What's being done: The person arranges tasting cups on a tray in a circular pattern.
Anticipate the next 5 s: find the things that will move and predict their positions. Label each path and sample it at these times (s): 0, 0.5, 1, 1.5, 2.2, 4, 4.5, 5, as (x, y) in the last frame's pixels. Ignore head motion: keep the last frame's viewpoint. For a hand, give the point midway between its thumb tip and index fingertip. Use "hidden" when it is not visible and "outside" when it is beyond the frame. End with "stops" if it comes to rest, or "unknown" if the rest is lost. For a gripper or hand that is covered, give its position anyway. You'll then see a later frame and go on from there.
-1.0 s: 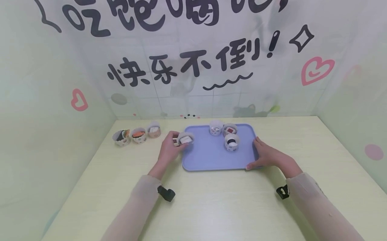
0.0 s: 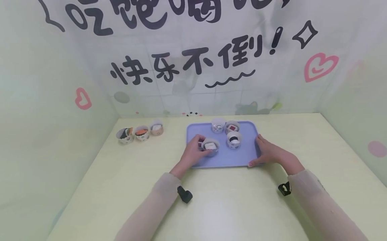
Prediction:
tasting cup with white sushi: (210, 147) (221, 149) (227, 150) (229, 150) stops
left hand: (203, 145) (214, 148) (220, 149) (223, 149) (225, 149) (205, 138) (196, 134) (184, 131)

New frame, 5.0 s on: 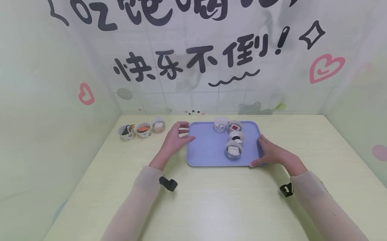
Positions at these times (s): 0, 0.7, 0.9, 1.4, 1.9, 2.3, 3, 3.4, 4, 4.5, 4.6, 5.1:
tasting cup with seaweed hand roll: (127, 133) (127, 133) (127, 133) (127, 133) (127, 133) (127, 133) (127, 132) (127, 132) (125, 132) (123, 129) (124, 128) (136, 123)
left hand: (186, 130) (167, 127) (158, 127) (144, 126) (129, 124) (121, 125) (120, 131) (121, 132) (118, 132) (116, 129) (117, 128) (129, 124)

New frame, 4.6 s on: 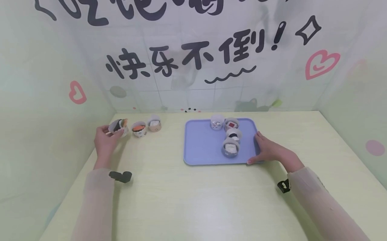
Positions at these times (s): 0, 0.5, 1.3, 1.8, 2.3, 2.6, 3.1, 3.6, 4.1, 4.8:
tasting cup with seaweed hand roll: (119, 127) (130, 122) (168, 127) (191, 134) (204, 139) (208, 142) (212, 145) (214, 147) stops
left hand: (111, 127) (123, 123) (160, 126) (183, 133) (196, 138) (200, 140) (205, 144) stops

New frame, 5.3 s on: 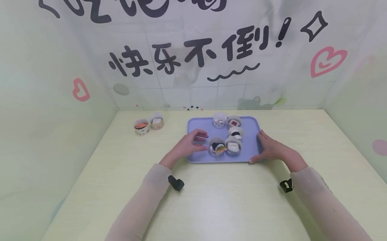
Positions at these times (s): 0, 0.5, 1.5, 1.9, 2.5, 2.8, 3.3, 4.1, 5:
left hand: (202, 141) (192, 136) (164, 124) (155, 121) (141, 119) (137, 119) (133, 118) (133, 121) (135, 124)

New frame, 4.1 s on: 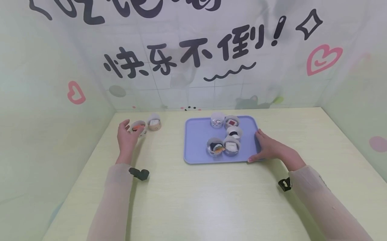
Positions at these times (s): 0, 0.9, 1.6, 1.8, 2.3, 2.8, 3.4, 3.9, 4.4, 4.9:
tasting cup with orange-topped sushi: (139, 129) (138, 128) (139, 127) (138, 127) (138, 127) (137, 127) (138, 126) (142, 125) (150, 123) (158, 124)
left hand: (130, 122) (132, 126) (132, 127) (132, 127) (131, 127) (131, 126) (131, 124) (135, 123) (143, 122) (153, 122)

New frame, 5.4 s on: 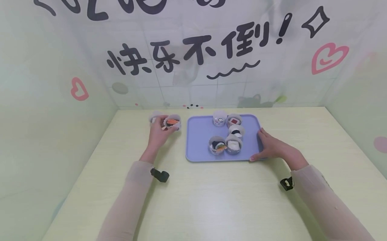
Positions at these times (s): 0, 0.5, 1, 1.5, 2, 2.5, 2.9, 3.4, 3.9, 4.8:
tasting cup with orange-topped sushi: (172, 123) (184, 126) (194, 128) (202, 131) (204, 134) stops
left hand: (167, 121) (179, 123) (189, 126) (197, 130) (199, 132) (196, 130) (190, 126) (182, 120) (174, 117) (162, 114)

